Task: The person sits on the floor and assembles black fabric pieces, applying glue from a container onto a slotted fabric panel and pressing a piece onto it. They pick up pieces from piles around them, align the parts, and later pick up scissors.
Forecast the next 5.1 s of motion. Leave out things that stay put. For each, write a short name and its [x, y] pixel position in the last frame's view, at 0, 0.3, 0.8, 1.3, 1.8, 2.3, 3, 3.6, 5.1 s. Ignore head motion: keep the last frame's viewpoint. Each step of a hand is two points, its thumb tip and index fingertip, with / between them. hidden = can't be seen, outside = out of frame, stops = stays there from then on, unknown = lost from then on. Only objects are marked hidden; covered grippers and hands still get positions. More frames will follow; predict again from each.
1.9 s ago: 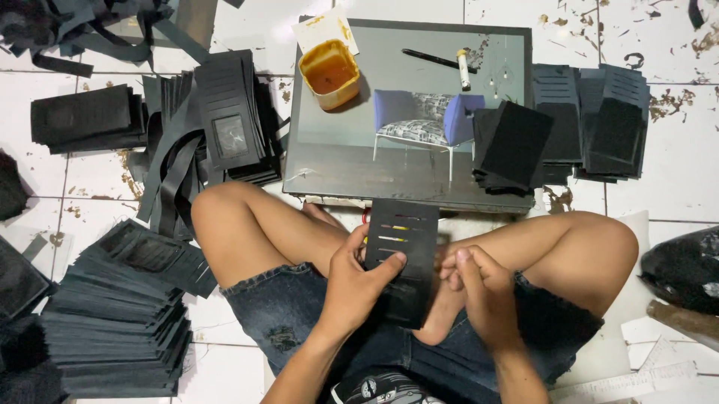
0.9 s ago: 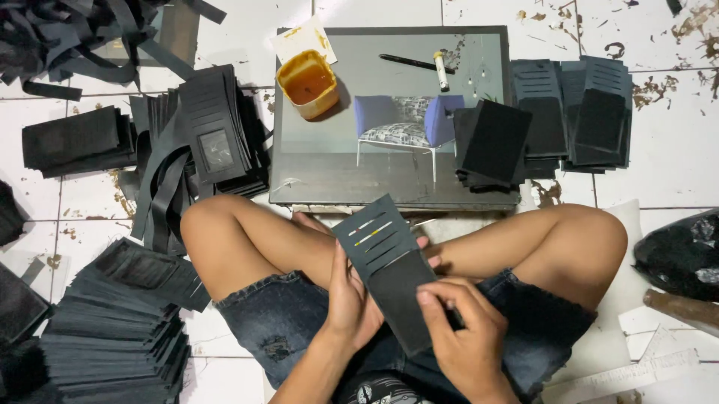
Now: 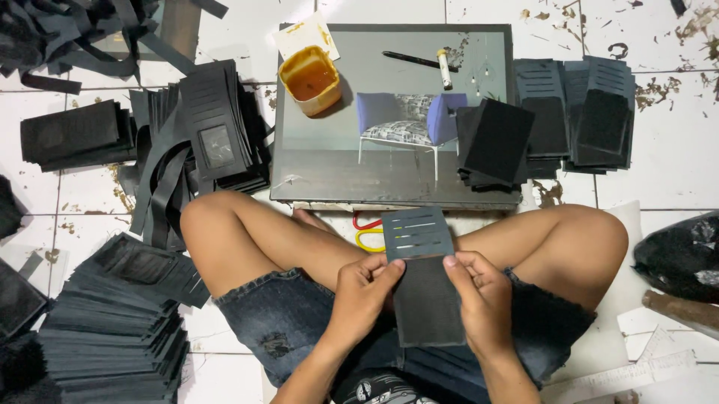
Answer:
slotted panel with black backing: [424, 276] [416, 274] [441, 276] [614, 170] [592, 95] stops
left hand: [397, 268]/[410, 267] [385, 258]/[403, 266] [370, 253]/[385, 243] [352, 231]/[361, 220] [360, 242]/[363, 236] [359, 231]/[364, 235] [374, 273]/[369, 289] [337, 230]/[341, 242] [232, 144]/[203, 137]
right hand: [451, 265]/[440, 263] [451, 276]/[431, 264] [478, 306]/[472, 297] [648, 180]/[638, 160] [625, 156]/[634, 147] [499, 216]/[499, 207] [365, 256]/[367, 267] [362, 258]/[365, 262] [400, 259]/[401, 256]

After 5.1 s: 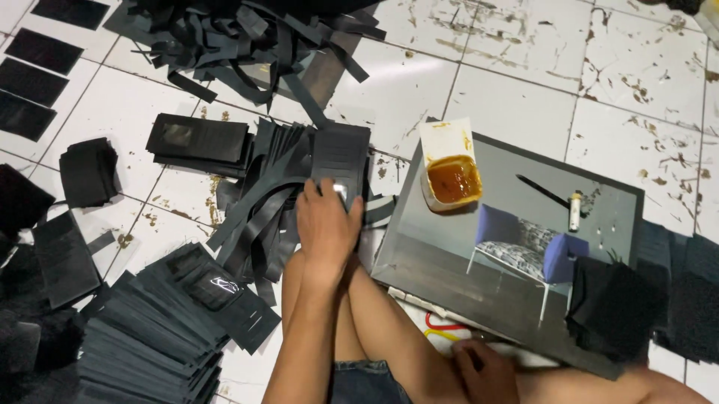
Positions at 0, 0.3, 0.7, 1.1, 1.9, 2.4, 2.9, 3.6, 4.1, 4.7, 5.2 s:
slotted panel with clear window: [339, 174] [339, 174] [332, 173] [332, 181] [513, 241] stops
white glue applicator stick: [575, 212] [575, 212] [575, 212] [575, 212] [575, 212] [575, 212] [578, 186] [467, 158] [479, 166] [562, 228] [556, 242]
left hand: [359, 204]/[335, 189] [354, 217]/[326, 190] [347, 207]/[321, 184] [318, 230]/[327, 196] [462, 305]/[456, 278] [483, 253]/[498, 230] [487, 252]/[495, 226] [484, 246]/[495, 226] [486, 247]/[495, 223] [493, 253]/[502, 221] [492, 244]/[498, 214]
right hand: [459, 356]/[458, 351] [461, 364]/[465, 359] [454, 363]/[452, 352] [456, 356]/[451, 349] [508, 350]/[506, 339] [518, 285]/[538, 256] [574, 198]/[587, 187] [470, 163]/[470, 152] [491, 155]/[493, 156] [582, 220]/[567, 218] [560, 245]/[565, 239]

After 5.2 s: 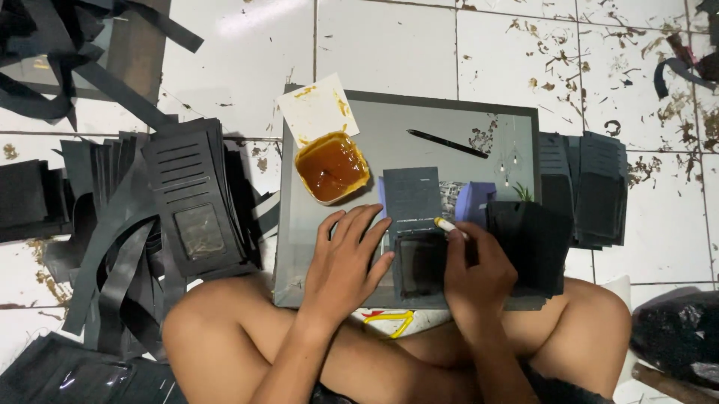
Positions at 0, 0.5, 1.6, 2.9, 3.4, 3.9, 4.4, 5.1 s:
white glue applicator stick: [452, 229] [430, 227] [396, 282] [343, 179] [390, 215] [498, 238] [451, 231] [451, 249]
left hand: [389, 255]/[387, 219] [393, 253]/[390, 219] [374, 249]/[381, 215] [373, 248]/[379, 233] [373, 245]/[379, 230] [381, 247]/[379, 224] stops
right hand: [456, 234]/[459, 226] [433, 231]/[433, 225] [407, 291]/[400, 280] [362, 161]/[365, 167] [412, 195]/[404, 197] [526, 235]/[517, 234] [455, 230]/[461, 228] [450, 246]/[454, 245]

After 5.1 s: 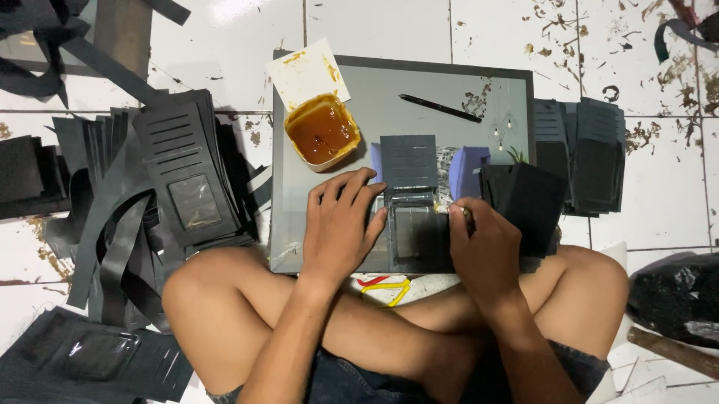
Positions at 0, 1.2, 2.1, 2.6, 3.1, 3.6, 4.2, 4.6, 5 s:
white glue applicator stick: [453, 210] [458, 228] [444, 209] [466, 205] [330, 140] [321, 132] [357, 139] [452, 172] [446, 196]
right hand: [452, 208]/[456, 207] [465, 234]/[467, 224] [447, 202]/[448, 201] [482, 210]/[487, 194] [331, 137]/[334, 128] [322, 122]/[329, 118] [358, 129]/[357, 129] [475, 170]/[475, 159] [451, 195]/[452, 192]

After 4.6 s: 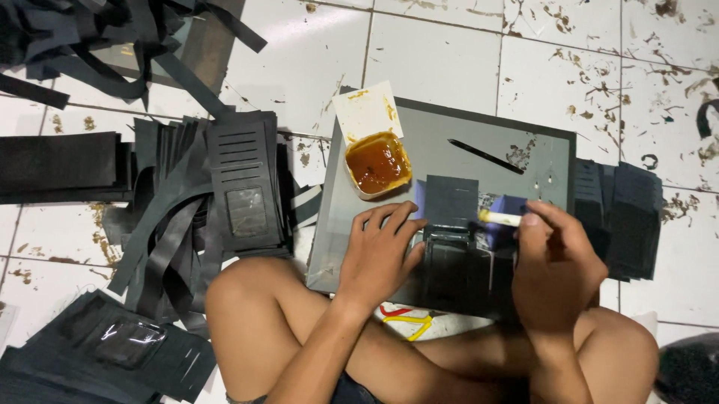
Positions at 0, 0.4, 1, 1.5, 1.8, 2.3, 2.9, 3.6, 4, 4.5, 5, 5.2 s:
white glue applicator stick: [502, 219] [492, 241] [486, 295] [477, 319] [432, 317] [465, 311] [459, 317] [454, 311] [452, 309] [537, 309] [501, 174] [506, 160]
left hand: [422, 246]/[422, 223] [425, 244]/[427, 222] [426, 247]/[427, 226] [425, 250]/[427, 230] [424, 251]/[426, 231] [424, 250]/[427, 230] [424, 249]/[426, 229] [423, 249]/[426, 229] [423, 249]/[425, 229] [426, 246]/[429, 226] [421, 240]/[424, 228] [423, 231]/[424, 222]
right hand: [527, 220]/[528, 210] [496, 240]/[497, 237] [486, 287]/[486, 287] [475, 313]/[476, 311] [434, 319]/[431, 317] [469, 308]/[470, 308] [472, 308]/[470, 306] [460, 306]/[460, 304] [457, 305]/[459, 303] [555, 325]/[555, 308] [497, 188]/[508, 180] [496, 175]/[502, 167]

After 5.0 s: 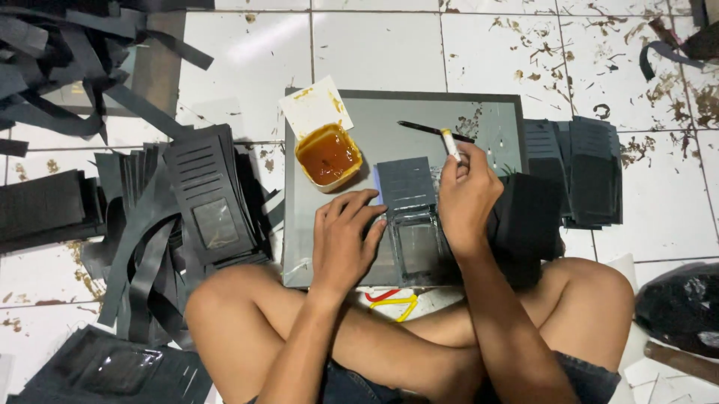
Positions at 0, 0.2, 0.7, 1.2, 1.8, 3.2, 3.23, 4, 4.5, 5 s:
white glue applicator stick: [452, 147] [456, 133] [453, 140] stops
black rectangular fabric piece: [531, 215] [531, 215] [531, 215] [531, 215] [531, 215] [477, 285] [472, 286] [423, 267] [422, 248] [420, 250]
left hand: [384, 224]/[386, 211] [383, 213]/[384, 205] [388, 220]/[381, 205] [378, 224]/[376, 200] [377, 268]/[378, 261] [451, 319]/[452, 303] [446, 318]/[446, 304] [402, 285]/[398, 277] [397, 266]/[395, 263] [396, 267]/[391, 270]
right hand: [452, 162]/[460, 152] [451, 150]/[454, 141] [447, 204]/[446, 196] [445, 292]/[446, 267] [501, 244]/[516, 222] [505, 311]/[493, 297] [495, 314]/[483, 300] [443, 275]/[442, 268] [445, 254]/[441, 257] [444, 249]/[447, 258]

